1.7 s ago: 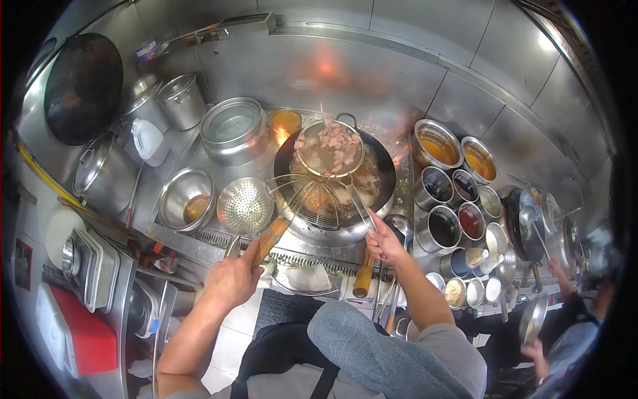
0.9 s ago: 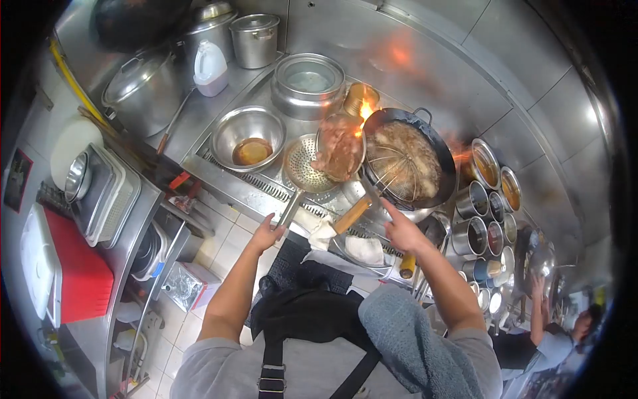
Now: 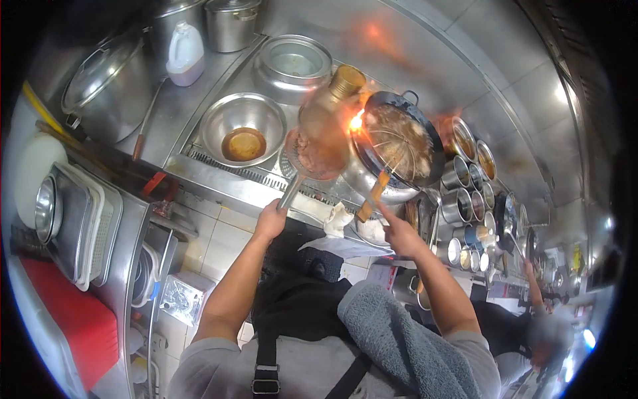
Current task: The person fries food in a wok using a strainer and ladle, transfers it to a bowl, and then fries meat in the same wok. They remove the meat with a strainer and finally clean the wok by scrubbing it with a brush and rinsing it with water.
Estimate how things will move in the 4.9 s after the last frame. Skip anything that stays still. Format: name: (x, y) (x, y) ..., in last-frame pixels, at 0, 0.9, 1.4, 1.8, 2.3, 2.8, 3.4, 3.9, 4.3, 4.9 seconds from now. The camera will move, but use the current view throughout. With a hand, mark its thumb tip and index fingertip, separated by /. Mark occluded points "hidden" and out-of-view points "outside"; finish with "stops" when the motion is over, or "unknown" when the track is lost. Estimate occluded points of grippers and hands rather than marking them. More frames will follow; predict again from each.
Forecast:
fine mesh strainer with metal handle: (325, 135) (422, 120) (345, 125) (365, 130) (381, 131) (434, 109) (431, 143) (446, 132) (429, 150) (391, 127)
wire spider skimmer with wooden handle: (397, 146) (397, 146) (397, 146) (397, 146) (397, 146) (397, 146) (402, 160) (428, 162) (442, 165) (452, 169)
perforated steel skimmer: (313, 155) (346, 156) (320, 155) (334, 131) (341, 128) (344, 127) (331, 145) stops
batch of fried meat pieces: (311, 156) (347, 157) (321, 154) (334, 136) (338, 132) (341, 131) (325, 147) stops
left hand: (284, 207)/(280, 202) (371, 204)/(361, 186) (299, 214)/(292, 207) (330, 193)/(325, 191) (331, 197)/(324, 192) (333, 196)/(329, 194) (379, 204)/(377, 180) (423, 195)/(416, 175) (441, 194)/(431, 178) (447, 204)/(439, 187)
right hand: (389, 225)/(382, 198) (464, 224)/(461, 207) (437, 214)/(432, 189) (451, 236)/(447, 208) (483, 246)/(471, 215) (486, 229)/(490, 205) (471, 232)/(471, 215) (467, 211)/(473, 191) (454, 210)/(453, 195) (447, 191)/(441, 178)

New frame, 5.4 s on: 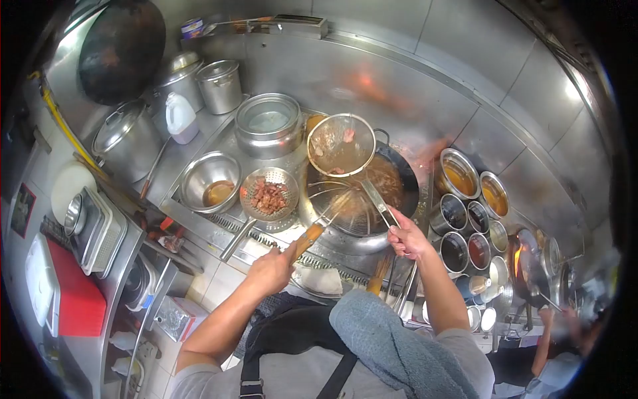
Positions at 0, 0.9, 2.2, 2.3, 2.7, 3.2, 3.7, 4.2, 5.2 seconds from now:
fine mesh strainer with metal handle: (341, 146) (279, 151) (211, 185) stops
wire spider skimmer with wooden handle: (342, 202) (289, 202) (355, 217) (356, 211) (339, 179) (347, 201) (376, 195) (391, 167) (394, 175)
long steel ladle: hidden hidden (413, 252) (417, 251) (428, 217) (374, 185) (439, 81) (426, 142) (454, 379)
golden fried block of food: (351, 208) (351, 208) (351, 208) (351, 208) (351, 208) (367, 216) (391, 195) (395, 174) (456, 351)
left hand: (291, 265)/(293, 240) (216, 260)/(214, 243) (296, 261)/(298, 238) (298, 248)/(302, 227) (304, 235)/(307, 228) (332, 237)/(332, 241) (344, 239)/(353, 242) (364, 233)/(365, 230) (357, 223)/(355, 227)
right hand: (391, 227)/(388, 205) (280, 255)/(278, 224) (381, 331)/(388, 326) (387, 332)/(393, 326) (367, 342)/(376, 335) (346, 312)/(355, 306) (382, 283)/(402, 257) (413, 256)/(415, 237) outside

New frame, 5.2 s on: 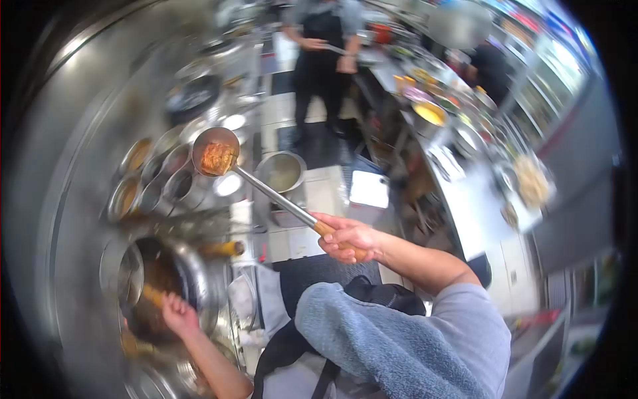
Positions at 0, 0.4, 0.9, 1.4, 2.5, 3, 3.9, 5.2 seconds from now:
wire spider skimmer with wooden handle: (122, 271) (127, 260) (139, 275) (130, 311) outside outside stops
perforated steel skimmer: (203, 371) (203, 371) (203, 371) (203, 371) (203, 371) (202, 372) (173, 390) (178, 380)
long steel ladle: (216, 153) (452, 107) (488, 134) (471, 95) (128, 232) (100, 300) (120, 392) (141, 367)
golden fried block of food: (217, 158) (430, 108) (470, 144) stops
batch of fried meat pieces: (206, 371) (206, 371) (206, 371) (206, 371) (206, 371) (204, 371) (179, 388) (149, 356)
left hand: (162, 293)/(165, 294) (178, 271)/(184, 279) (196, 278)/(202, 280) (189, 321)/(193, 323) outside (252, 389)/(253, 384) (234, 379)/(233, 383) (239, 371)/(235, 373)
right hand: (328, 237)/(308, 214) (471, 196)/(468, 178) (489, 207)/(497, 189) (475, 179)/(479, 164) (219, 240)/(212, 232) (193, 265)/(179, 266) (194, 324)/(160, 325) (200, 306)/(190, 314)

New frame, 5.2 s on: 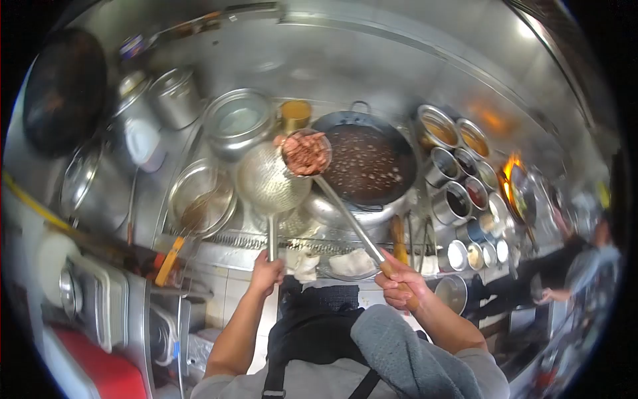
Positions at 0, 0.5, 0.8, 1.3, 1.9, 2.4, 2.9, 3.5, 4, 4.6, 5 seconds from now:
perforated steel skimmer: (272, 179) (273, 192) stops
long steel ladle: (306, 153) (435, 195) (503, 347) hidden hidden hidden hidden hidden hidden (491, 267) (432, 203)
batch of fried meat pieces: (305, 153) (452, 204) (506, 351) hidden hidden outside outside outside outside hidden hidden
left hand: (283, 260)/(278, 251) (263, 240)/(263, 233) (340, 223)/(345, 219) (394, 327)/(405, 322) (396, 375)/(401, 364) (414, 398)/(421, 396) (410, 386)/(415, 384) (350, 332)/(354, 332) (350, 335)/(355, 337) (303, 285)/(309, 283) (249, 246)/(253, 234)
right hand: (395, 272)/(376, 245) (436, 361)/(442, 327) outside unknown

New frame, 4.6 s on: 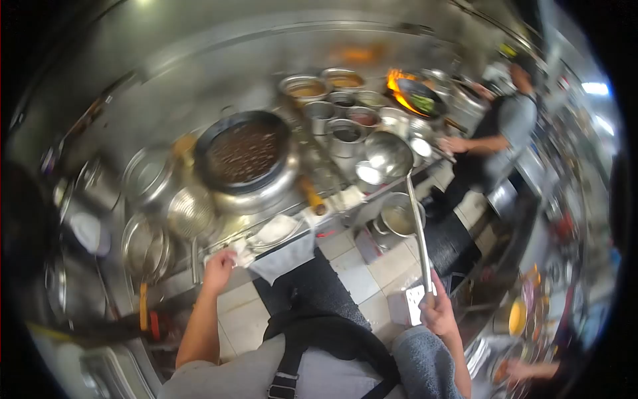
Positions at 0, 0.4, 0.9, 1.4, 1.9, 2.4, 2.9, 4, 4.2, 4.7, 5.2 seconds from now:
fine mesh strainer with metal handle: (149, 249) (149, 249) (149, 249) (149, 249) (149, 249) (149, 250) (143, 230) (145, 243) stops
wire spider skimmer with wooden handle: (146, 247) (146, 247) (146, 247) (146, 247) (145, 246) (93, 283) (136, 250) (143, 248) stops
long steel ladle: (389, 156) (313, 144) (315, 103) (311, 153) (311, 153) hidden hidden (313, 153) (307, 120) (227, 113) (229, 110)
small crumpled white cloth: (242, 252) (242, 252) (241, 248) (239, 251) (239, 251) hidden hidden (234, 253) (195, 241) (252, 186) (249, 185)
left hand: (228, 258)/(233, 254) (171, 245)/(170, 235) (244, 249)/(227, 240) (121, 289)/(115, 287) (154, 315)/(144, 313) (144, 338)/(139, 339) (161, 310)/(157, 310) (234, 245)/(228, 238) (193, 223)/(195, 221) (240, 169)/(250, 172) (243, 173)/(242, 172)
right hand: (421, 306)/(433, 271) (356, 229)/(356, 199) (327, 167)/(328, 152) (356, 217)/(358, 203) (232, 232)/(215, 219) (180, 283)/(175, 282) (188, 264)/(180, 265) (356, 211)/(358, 206) (354, 195)/(358, 192) (281, 108)/(277, 102) (275, 98)/(267, 94)

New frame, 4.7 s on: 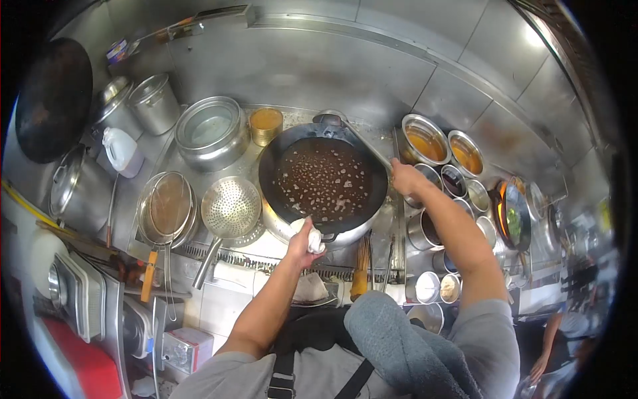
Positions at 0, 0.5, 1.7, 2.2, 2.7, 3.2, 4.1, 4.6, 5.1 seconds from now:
long steel ladle: (331, 122) (335, 121) (227, 126) (218, 127) (218, 131) (214, 133) (155, 118) (262, 89) (333, 130)
black wok: (323, 179) (321, 180) (228, 196) (218, 196) (215, 200) (212, 198) (180, 162) (279, 186) (320, 177)
small crumpled white cloth: (310, 236) (308, 237) (207, 267) (196, 267) (186, 272) (180, 269) (185, 247) (259, 250) (309, 232)
left hand: (307, 217)/(317, 224) (307, 227)/(307, 224) (194, 260)/(194, 258) (182, 261)/(181, 258) (170, 264)/(170, 263) (161, 259)/(165, 259) (167, 244)/(174, 252) (255, 243)/(258, 249) (312, 223)/(316, 228)
right hand: (395, 175)/(395, 162) (398, 172)/(391, 153) (263, 154)/(256, 132) (234, 152)/(229, 132) (232, 152)/(226, 130) (209, 138)/(206, 118) (109, 85)/(110, 87) (368, 142)/(349, 117) (388, 266)/(387, 243)

